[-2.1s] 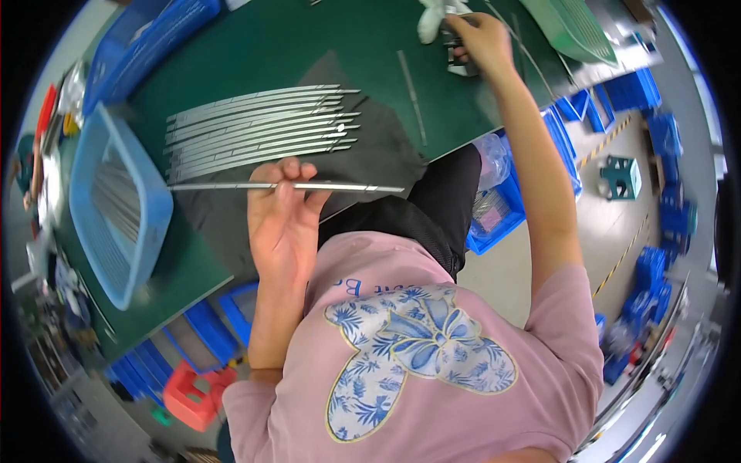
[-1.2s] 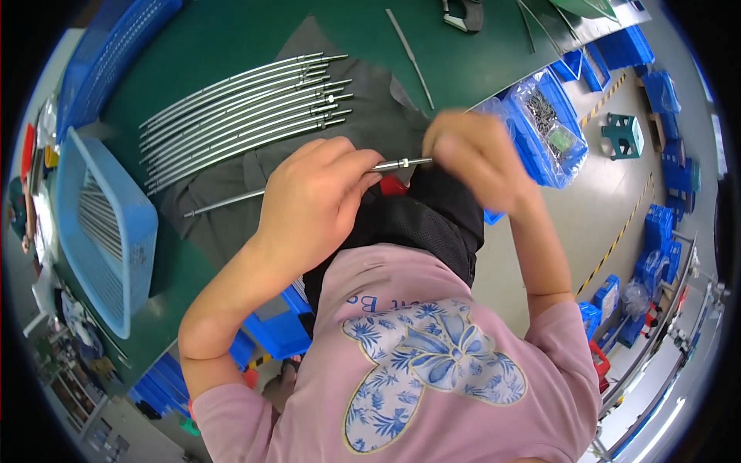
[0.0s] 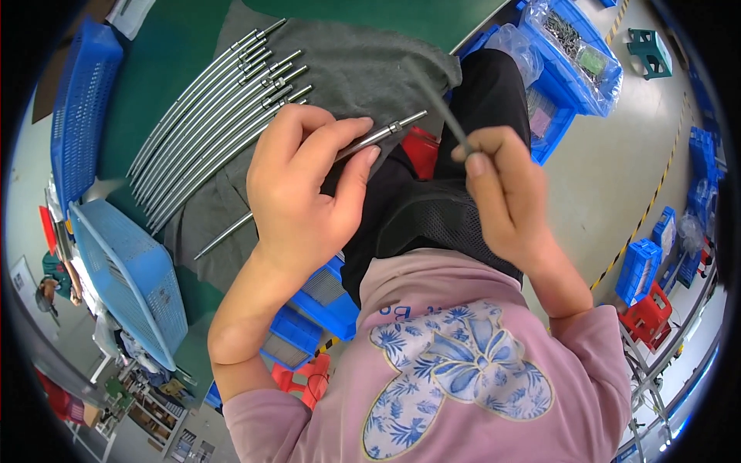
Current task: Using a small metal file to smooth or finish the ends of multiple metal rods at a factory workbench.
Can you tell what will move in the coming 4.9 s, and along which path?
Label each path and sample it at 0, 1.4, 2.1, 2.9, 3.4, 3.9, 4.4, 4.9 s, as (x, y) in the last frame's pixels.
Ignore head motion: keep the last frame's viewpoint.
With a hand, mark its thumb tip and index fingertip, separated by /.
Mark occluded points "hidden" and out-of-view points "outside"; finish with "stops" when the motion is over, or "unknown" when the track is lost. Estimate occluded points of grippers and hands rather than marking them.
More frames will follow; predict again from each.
small flat metal file: (446, 113) (416, 118) (406, 114) (403, 104) (496, 97) (450, 28) (560, 63) (566, 61)
steel rod with collar: (303, 182) (297, 165) (302, 167) (304, 166) (299, 167) (294, 170) (139, 114) (82, 98)
left hand: (364, 153)/(365, 128) (357, 131)/(364, 109) (358, 127)/(370, 111) (366, 131)/(368, 115) (358, 127)/(356, 112) (367, 122)/(361, 113) unknown
right hand: (468, 159)/(461, 151) (439, 160)/(427, 133) (432, 154)/(415, 124) (430, 153)/(408, 118) (468, 126)/(494, 85) (432, 51)/(442, 52) (550, 75)/(541, 65) (564, 103)/(555, 82)

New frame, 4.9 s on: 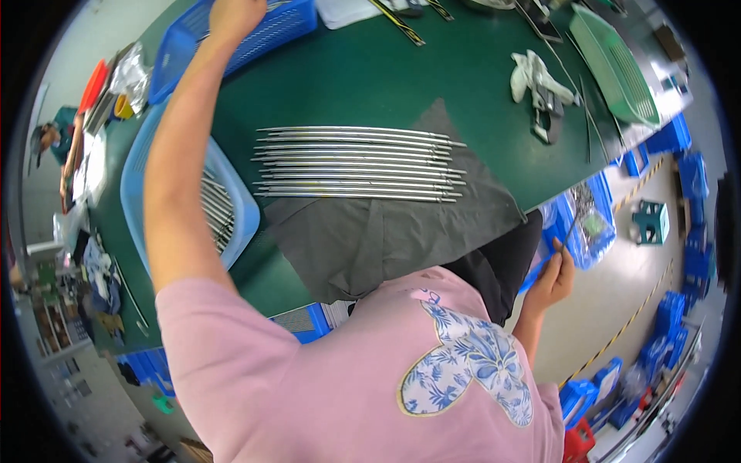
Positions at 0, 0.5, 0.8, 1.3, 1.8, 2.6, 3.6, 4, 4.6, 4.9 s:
small flat metal file: (571, 228) (481, 193) (476, 197) (476, 204) (480, 241) (463, 233) (465, 238) (463, 254) (463, 217) (463, 223)
steel rod with collar: (353, 127) (365, 123) (345, 125) (415, 231) (420, 237) stops
left hand: outside (380, 125)/(381, 120) (369, 125)/(363, 114) (421, 232)/(437, 225) (436, 236)/(447, 227) (444, 236)/(452, 232) stops
right hand: (558, 253)/(558, 238) (484, 220)/(485, 193) (476, 213)/(481, 185) (486, 236)/(487, 208) (480, 279)/(486, 248) (465, 282)/(466, 242) (473, 292)/(467, 254) (458, 291)/(462, 256) (454, 263)/(459, 228) (455, 271)/(457, 236)

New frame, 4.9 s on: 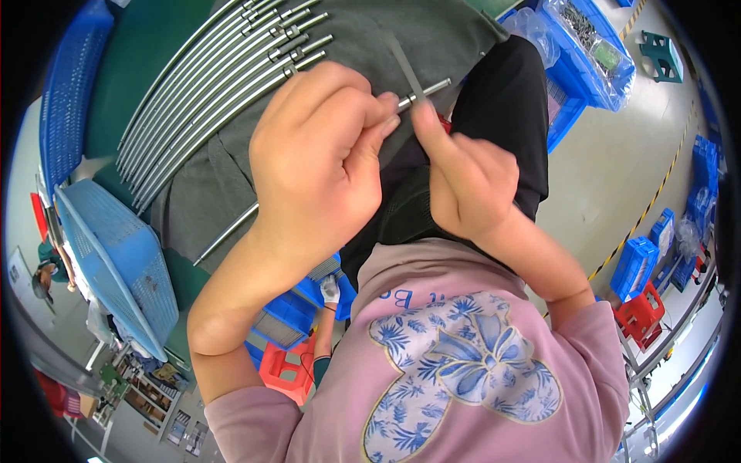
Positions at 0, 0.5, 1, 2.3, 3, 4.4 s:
small flat metal file: (415, 87) (412, 85) (412, 84) (478, 114) (481, 99) (434, 126)
left hand: (383, 121)/(378, 119) (383, 118)/(374, 119) (381, 118)/(372, 119) (380, 130)/(378, 115) (381, 118)/(376, 102) (386, 116)/(385, 103)
right hand: (441, 163)/(409, 112) (457, 153)/(422, 108) (447, 169)/(425, 109) (493, 175)/(481, 127) (494, 159)/(488, 109) (454, 189)/(430, 136)

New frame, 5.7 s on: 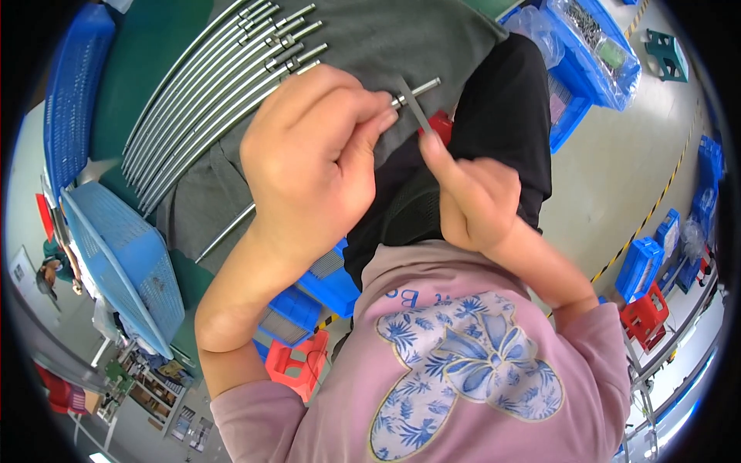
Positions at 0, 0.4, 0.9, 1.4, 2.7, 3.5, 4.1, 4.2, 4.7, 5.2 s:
small flat metal file: (424, 123) (403, 98) (442, 168) (424, 57) outside outside (422, 114) (424, 119) (396, 81) (417, 105)
steel rod with collar: (309, 161) (307, 158) (301, 156) (305, 158) (269, 146) (283, 164) (295, 166) stops
left hand: (378, 114)/(374, 105) (374, 116)/(371, 107) (370, 110)/(367, 100) (375, 111)/(369, 102) (171, 255)/(172, 236) (322, 135)/(314, 122) (365, 118)/(362, 107) (368, 121)/(365, 109) (370, 121)/(367, 115) (375, 119)/(365, 120)
right hand: (451, 170)/(422, 134) (440, 167)/(411, 123) (470, 208)/(444, 178) (401, 77)/(410, 9) (403, 50)/outside (452, 32)/outside (458, 173)/(427, 127) (458, 181)/(428, 135) (443, 161)/(400, 98) (479, 177)/(428, 121)

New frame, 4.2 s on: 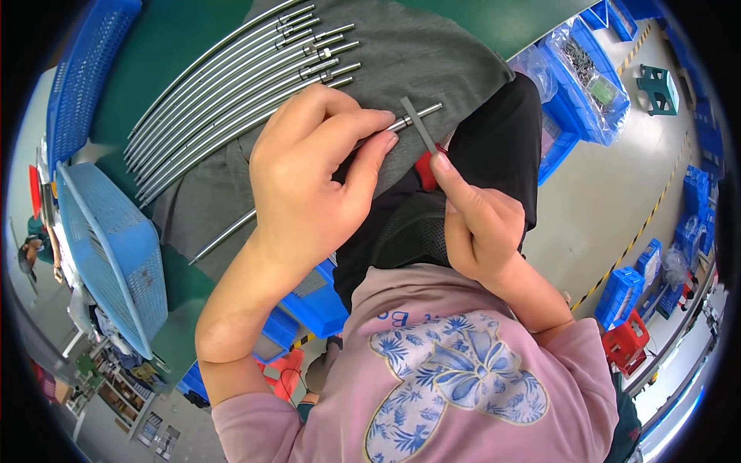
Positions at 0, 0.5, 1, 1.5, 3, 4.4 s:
small flat metal file: (428, 142) (408, 104) (424, 129) (419, 120) (431, 160) (485, 99)
left hand: (380, 138)/(380, 126) (381, 138)/(381, 133) (386, 137)/(379, 137) (382, 134)/(378, 131) (376, 134)/(375, 127) (377, 154)/(378, 137)
right hand: (453, 203)/(433, 157) (441, 184)/(413, 120) (474, 200)/(435, 144) (444, 187)/(420, 137) (453, 210)/(429, 171) (487, 162)/(487, 113)

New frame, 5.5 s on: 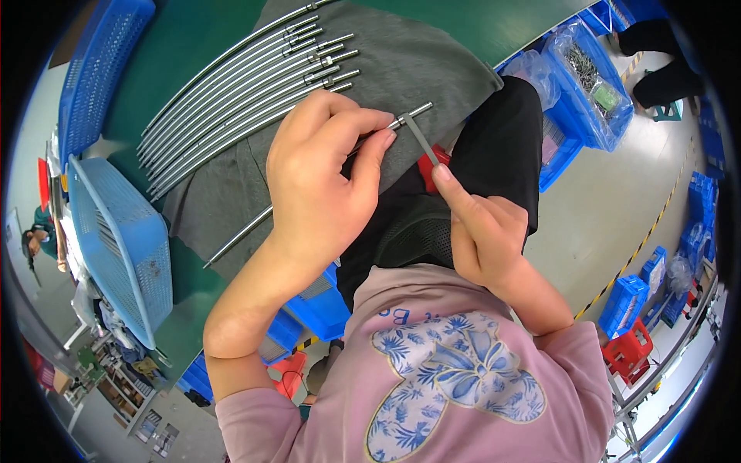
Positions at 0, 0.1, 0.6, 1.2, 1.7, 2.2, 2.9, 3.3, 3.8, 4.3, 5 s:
small flat metal file: (431, 154) (430, 154) (419, 126) (431, 146) (423, 147) (420, 150) (445, 165) (428, 152) (457, 178) (490, 167) (480, 164)
steel rod with collar: (311, 177) (313, 177) (311, 180) (316, 176) (313, 175) (312, 174) (312, 173) (313, 178) (308, 178) (225, 1) (221, 21)
left hand: (382, 134)/(382, 125) (377, 134)/(380, 122) (385, 139)/(381, 132) (388, 137)/(388, 128) (380, 131)/(379, 122) (376, 130)/(375, 123) (376, 135)/(378, 121) (378, 139)/(380, 128) (376, 138)/(374, 129) outside (274, 33)/(271, 26)
right hand: (459, 215)/(435, 168) (459, 217)/(431, 166) (451, 202)/(422, 145) (451, 199)/(427, 153) (445, 197)/(424, 157) (445, 197)/(424, 164) (466, 219)/(450, 178) (460, 208)/(434, 168) (472, 220)/(459, 187) (497, 201)/(492, 174) (488, 200)/(483, 172)

